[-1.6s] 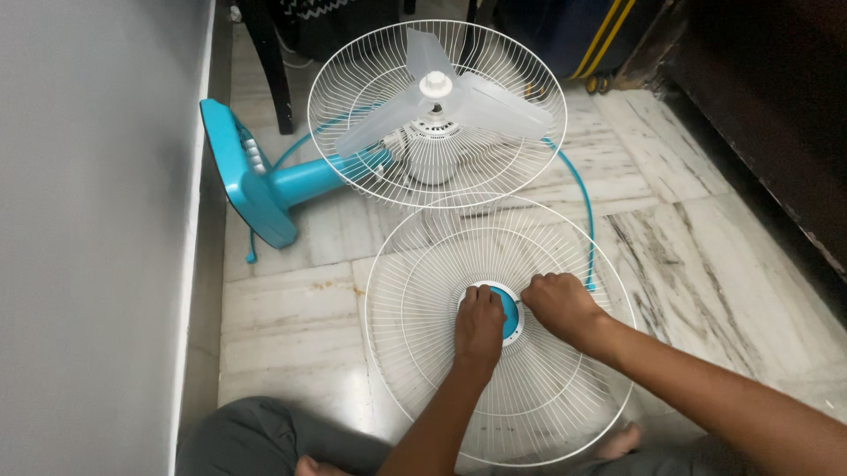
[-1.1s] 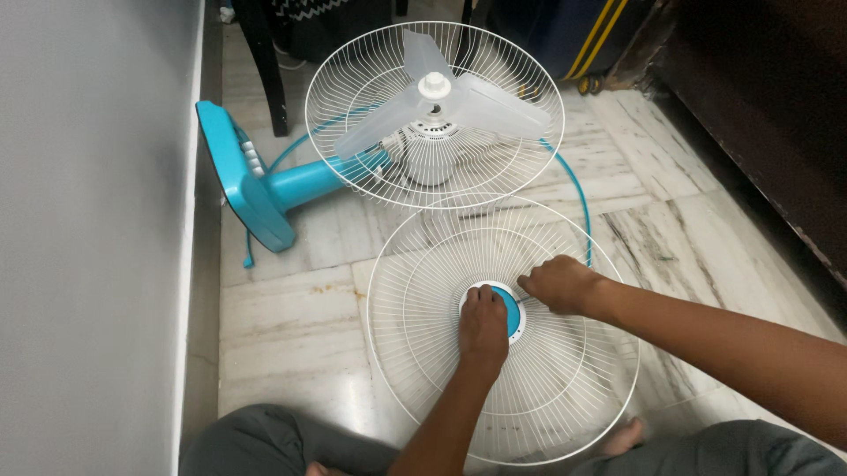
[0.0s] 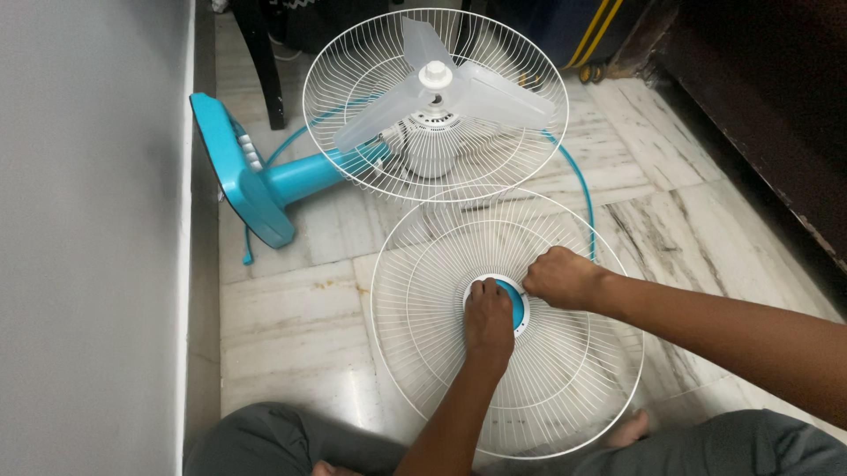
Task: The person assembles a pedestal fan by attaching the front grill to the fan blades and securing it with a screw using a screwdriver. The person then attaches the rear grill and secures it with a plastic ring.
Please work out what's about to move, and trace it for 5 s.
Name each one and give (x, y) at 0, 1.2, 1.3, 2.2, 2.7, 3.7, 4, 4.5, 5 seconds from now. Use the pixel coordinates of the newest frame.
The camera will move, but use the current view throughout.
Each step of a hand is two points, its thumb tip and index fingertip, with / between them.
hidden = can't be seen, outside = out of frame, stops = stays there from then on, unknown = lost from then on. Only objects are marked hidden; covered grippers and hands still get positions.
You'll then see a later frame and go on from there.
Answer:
yellow-handled screwdriver: (527, 292) (539, 290) (534, 290) hidden hidden hidden hidden hidden (631, 290)
left hand: (500, 324)/(497, 301) (500, 323)/(497, 298) (499, 318)/(497, 297) (499, 319)/(498, 299) (502, 323)/(496, 294) (498, 322)/(497, 296) (505, 319)/(499, 294) (502, 316)/(500, 295) (423, 263)/(404, 245)
right hand: (544, 288)/(549, 290) (549, 299)/(544, 279) (552, 286)/(545, 283) (547, 293)/(553, 296) (535, 296)/(539, 290) (543, 292)/(540, 294) (533, 294)/(532, 292) (534, 292)/(533, 280) (620, 291)/(627, 283)

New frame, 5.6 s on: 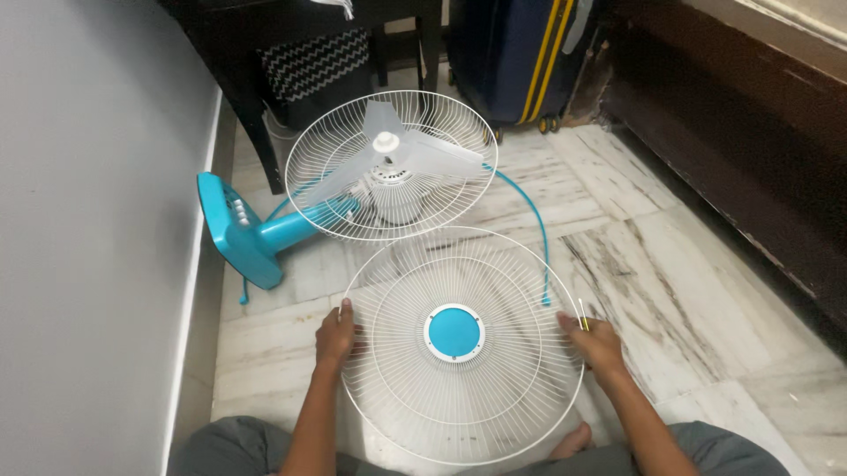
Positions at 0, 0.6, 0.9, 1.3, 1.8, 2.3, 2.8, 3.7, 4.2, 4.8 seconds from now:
white wire fan grill with blue center cap: (455, 333) (519, 303) (579, 250) (624, 246) (633, 265) (608, 281) (614, 239) (598, 197) stops
yellow-handled screwdriver: (585, 323) (675, 311) (677, 360) (668, 350) (653, 357) (628, 401) (634, 322) (662, 306) (677, 298) (645, 288)
left hand: (345, 300)/(352, 313) (384, 288)/(408, 292) (428, 296)/(443, 302) (435, 300)/(443, 306) (436, 304)/(441, 308) (435, 304)/(439, 307) (438, 311)/(442, 314) (450, 328)/(448, 323) stops
right hand: (562, 318)/(566, 336) (658, 305)/(644, 300) (694, 314)/(684, 307) (687, 327)/(684, 321) (675, 345)/(674, 341) (653, 377)/(650, 374) (650, 300)/(652, 302) (643, 244)/(632, 259) (664, 278)/(665, 292) (620, 293)/(636, 302)

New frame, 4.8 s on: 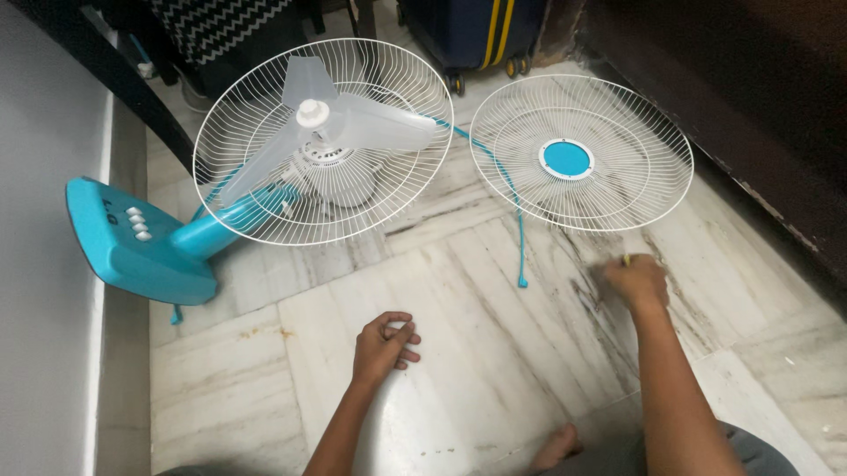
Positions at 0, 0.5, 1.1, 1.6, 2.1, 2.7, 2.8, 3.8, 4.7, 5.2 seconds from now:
white wire fan grill with blue center cap: (568, 159) (573, 170) (646, 205) (640, 207) (624, 205) (624, 205) (624, 205) (624, 205) (624, 205) (634, 189)
yellow-handled screwdriver: (626, 259) (606, 281) (625, 307) (574, 312) (501, 284) (534, 288) stops
blue fan body with blades and rear grill: (292, 175) (292, 175) (292, 175) (292, 175) (292, 175) (294, 182) (292, 182) (310, 229) (286, 235) (317, 228)
left hand: (410, 324)/(411, 320) (412, 326)/(412, 320) (414, 333)/(414, 326) (303, 314)/(307, 301) (185, 316)/(165, 315) (182, 292)/(115, 285) (176, 287)/(115, 279) (131, 320)/(102, 307) (209, 259)/(178, 239) (231, 260)/(196, 254)
right hand: (600, 264)/(616, 271) (626, 245)/(623, 246) (661, 280)/(659, 287) (600, 274)/(596, 274) (492, 290)/(498, 269) (482, 247)/(497, 241) (451, 222)/(461, 221) (404, 302)/(441, 278) (590, 274)/(624, 232) (604, 255)/(601, 245)

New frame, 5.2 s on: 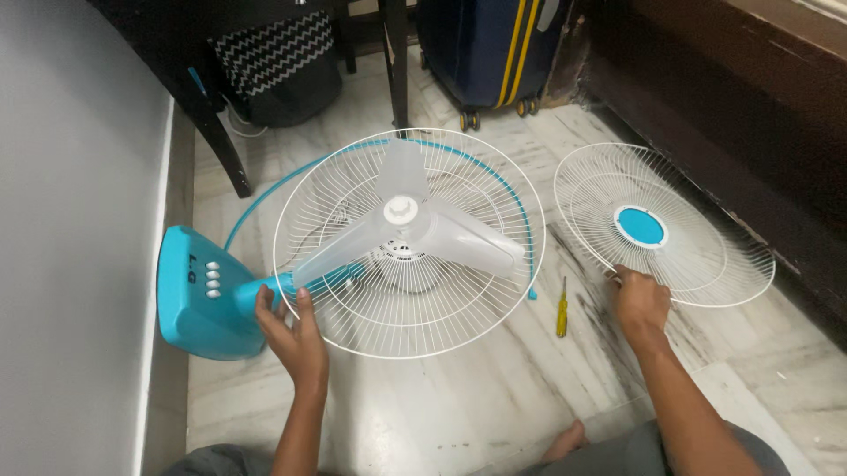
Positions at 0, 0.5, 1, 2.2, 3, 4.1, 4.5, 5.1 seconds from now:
white wire fan grill with blue center cap: (642, 226) (599, 166) (626, 41) (400, 218) (420, 219) (448, 214) (437, 221) (455, 214)
blue fan body with blades and rear grill: (369, 260) (358, 262) (356, 272) (328, 301) stops
left hand: (302, 293)/(266, 285) (277, 299)/(273, 289) (270, 317)/(263, 305) (244, 328)/(253, 286) (234, 334)/(260, 291) (323, 333)/(294, 298) (329, 329)/(293, 296) (343, 334)/(316, 305)
right hand: (615, 284)/(612, 275) (609, 263)/(615, 250) (774, 273)/(774, 265) (609, 271)/(540, 249) (587, 277)/(567, 245) (513, 276)/(536, 227) (472, 300)/(476, 249) (562, 269)/(590, 255)

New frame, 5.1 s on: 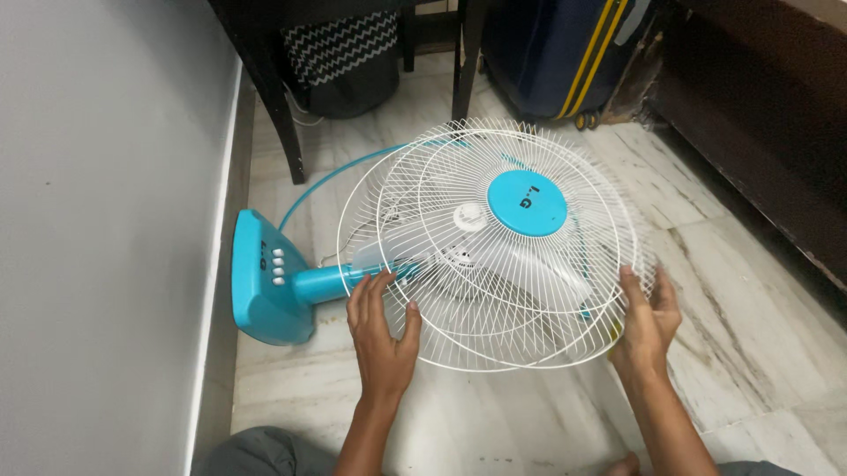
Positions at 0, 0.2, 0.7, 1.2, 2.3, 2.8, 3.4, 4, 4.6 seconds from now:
white wire fan grill with blue center cap: (527, 209) (507, 200) (484, 204) stops
left hand: (414, 307)/(393, 276) (395, 310)/(373, 280) (374, 315)/(360, 287) (370, 312)/(356, 283) (363, 308)/(349, 280) stops
right hand: (627, 274)/(654, 265) (628, 267)/(655, 245) (602, 272)/(631, 246) (601, 271)/(632, 244) (599, 273)/(625, 249) (597, 274)/(624, 250) (596, 277)/(624, 254) (598, 277)/(625, 253) (635, 277)/(643, 254)

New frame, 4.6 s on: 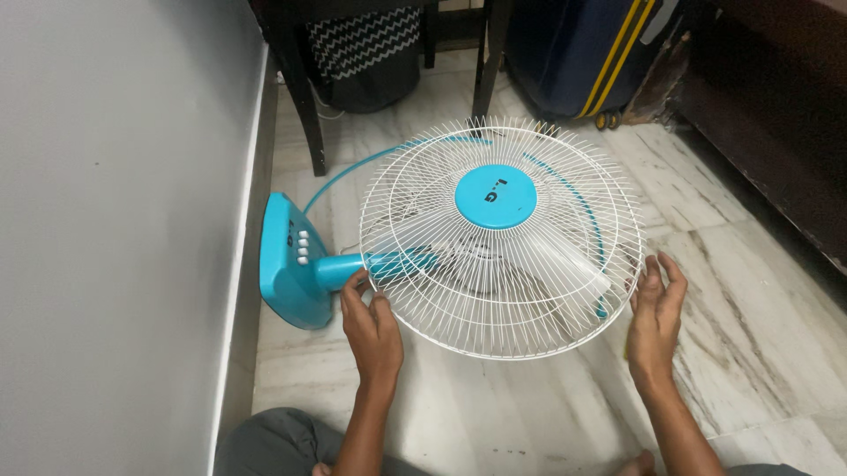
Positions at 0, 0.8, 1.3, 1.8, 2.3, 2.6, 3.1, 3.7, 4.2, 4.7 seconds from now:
thin blue plastic ring: (441, 140) (441, 140) (441, 140) (427, 137) (423, 134) (450, 100) (533, 5) (806, 93) (787, 202) (765, 199)
left hand: (377, 295)/(365, 270) (299, 295)/(304, 288) (274, 298)/(265, 283) (287, 266)/(282, 257) (270, 238)/(264, 229) (245, 220)/(241, 212) (260, 202)/(251, 192) (760, 307)/(751, 286) (760, 362)/(752, 352) (739, 359)/(734, 331)
right hand: (655, 276)/(663, 254) (621, 322)/(640, 311) (564, 323)/(570, 298) (568, 307)/(579, 294) (601, 274)/(612, 270) (643, 275)/(645, 266) (813, 276)/(818, 265) outside outside (746, 355)/(742, 338)

